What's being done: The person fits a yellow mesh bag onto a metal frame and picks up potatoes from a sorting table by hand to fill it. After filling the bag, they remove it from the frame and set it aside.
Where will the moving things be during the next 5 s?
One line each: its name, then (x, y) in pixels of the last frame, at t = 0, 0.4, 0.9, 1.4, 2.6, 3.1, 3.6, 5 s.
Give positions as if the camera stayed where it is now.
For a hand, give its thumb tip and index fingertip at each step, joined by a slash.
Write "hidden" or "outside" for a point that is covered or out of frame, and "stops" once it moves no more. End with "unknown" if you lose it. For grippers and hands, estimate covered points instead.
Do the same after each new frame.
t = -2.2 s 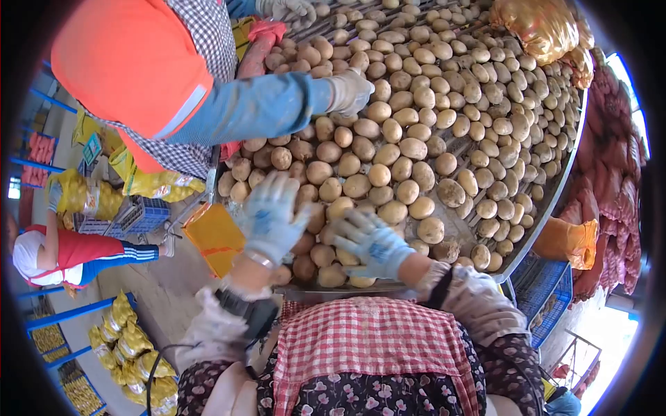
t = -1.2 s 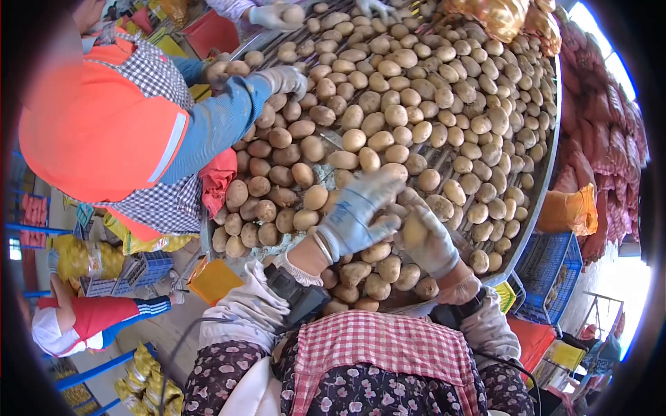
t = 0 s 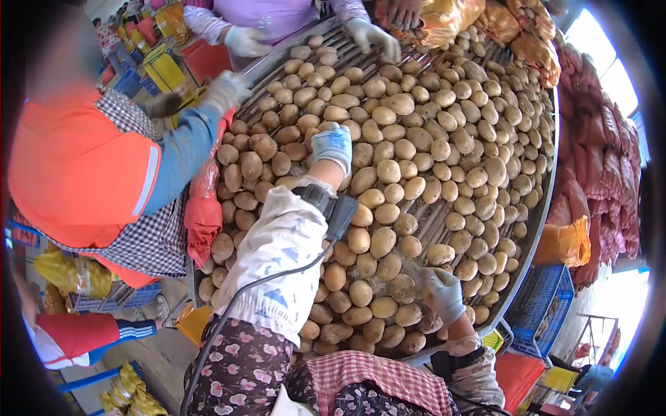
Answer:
handful of potatoes: hidden (432, 259) (431, 254) (418, 272) (454, 296) (446, 302) (398, 361) (491, 371)
left hand: (342, 142)/(337, 132) (378, 202)/(376, 177) (415, 204)/(413, 180) (394, 216)/(385, 192) (418, 182)/(412, 177) (350, 303)/(353, 267) (355, 318)/(356, 282) (392, 297)/(400, 268)
right hand: (422, 276)/(419, 273) (448, 240)/(425, 230) (423, 260)/(436, 242) (416, 285)/(425, 267) (481, 281)/(449, 267) (478, 287)/(449, 281) (390, 367)/(401, 350) (512, 362)/(500, 356)

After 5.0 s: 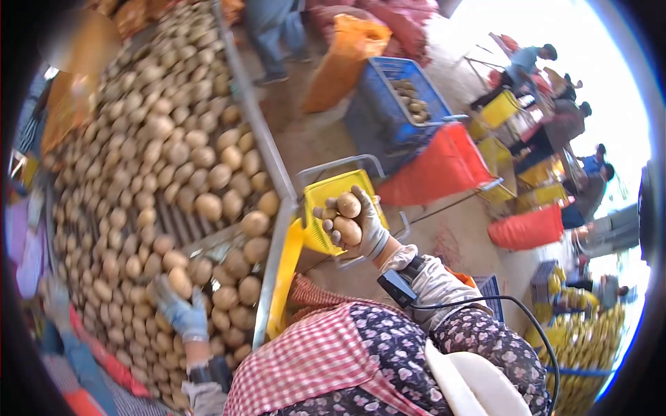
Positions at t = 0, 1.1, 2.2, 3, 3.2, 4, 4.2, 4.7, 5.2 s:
handful of potatoes: hidden hidden (149, 207) hidden hidden hidden (162, 224) (158, 224) (248, 177)
left hand: (194, 288)/(161, 275) (191, 325)/(167, 321) (161, 294)/(135, 285) (127, 271)/(114, 265) (151, 278)/(139, 266) (102, 254)/(97, 262) (98, 255)/(96, 263) (156, 294)/(128, 281) (143, 284)/(124, 278)
right hand: (360, 185)/(332, 201) (216, 219)/(205, 190) (140, 198)/(141, 206) (143, 190)/(143, 175) (149, 204)/(151, 189) (154, 210)/(155, 207) (142, 203)/(146, 217) (157, 188)/(138, 217) (266, 140)/(230, 158)

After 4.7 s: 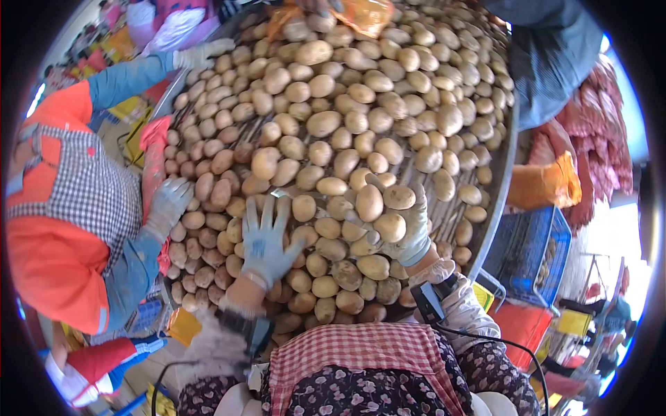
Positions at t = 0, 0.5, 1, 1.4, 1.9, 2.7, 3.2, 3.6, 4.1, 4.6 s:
handful of potatoes: (386, 208) (482, 267) (503, 347) hidden hidden hidden hidden hidden hidden hidden
left hand: (297, 236)/(282, 198) (286, 209)/(272, 182) (307, 260)/(295, 230) (285, 285)/(253, 265) (275, 316)/(243, 294) (269, 332)/(243, 308) (246, 333)/(217, 312) (265, 310)/(240, 285) (273, 304)/(253, 272) (264, 270)/(244, 243)
right hand: (418, 182)/(371, 176) (514, 261)/(485, 238) (521, 349)/(515, 341) (538, 313)/(539, 306) (374, 312)/(370, 277) (314, 343)/(288, 321) (285, 323)/(267, 302) (302, 312)/(290, 285) (299, 299)/(293, 274) (304, 236)/(317, 199)

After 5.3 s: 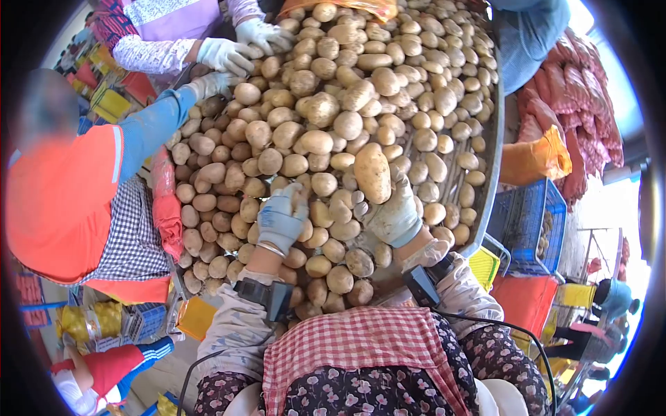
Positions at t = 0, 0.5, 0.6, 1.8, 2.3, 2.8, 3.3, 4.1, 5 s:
large oblong potato: (373, 173) (488, 264) (474, 271) hidden hidden hidden hidden hidden hidden
smooth yellow potato: hidden (305, 206) (317, 205) hidden (377, 166) (393, 177) (404, 210) hidden hidden
large round potato: (348, 125) (348, 125) (348, 125) (348, 125) (357, 145) (390, 146) (406, 177) (487, 294) hidden
large rough-skinned potato: (322, 109) (322, 109) (322, 109) (322, 109) (322, 109) (335, 115) (363, 174) (368, 162) hidden
left hand: (303, 201)/(297, 184) (310, 204)/(295, 171) (333, 212)/(300, 167) (330, 204)/(324, 175) (307, 165)/(302, 148) (343, 129)/(332, 100) (343, 167)/(361, 171) (358, 145)/(368, 150) (310, 280)/(288, 249)
right hand: (397, 164)/(360, 167) (516, 252)/(518, 243) (507, 251)/(503, 241) (359, 148)/(374, 131) (372, 138)/(364, 141) (415, 142)/(379, 144) (441, 172)/(393, 171) (503, 275)/(490, 270) (388, 222)/(381, 220)

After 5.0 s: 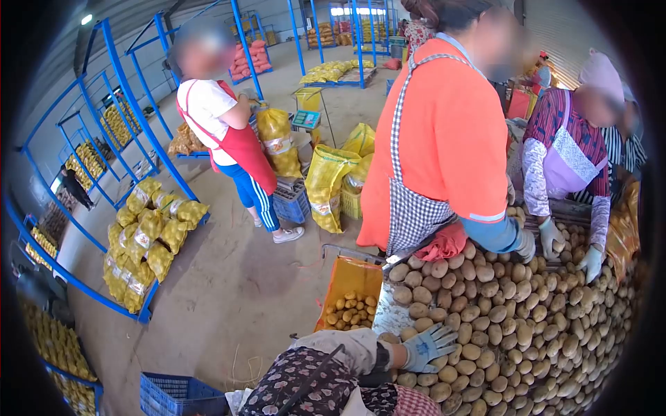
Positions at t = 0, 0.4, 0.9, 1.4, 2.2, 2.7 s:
left hand: (436, 368)/(458, 344) (463, 380)/(484, 358) (444, 374)/(464, 348) (452, 377)/(477, 355) (436, 383)/(458, 360) (450, 359)/(465, 342)
right hand: (503, 395)/(497, 393) outside unknown

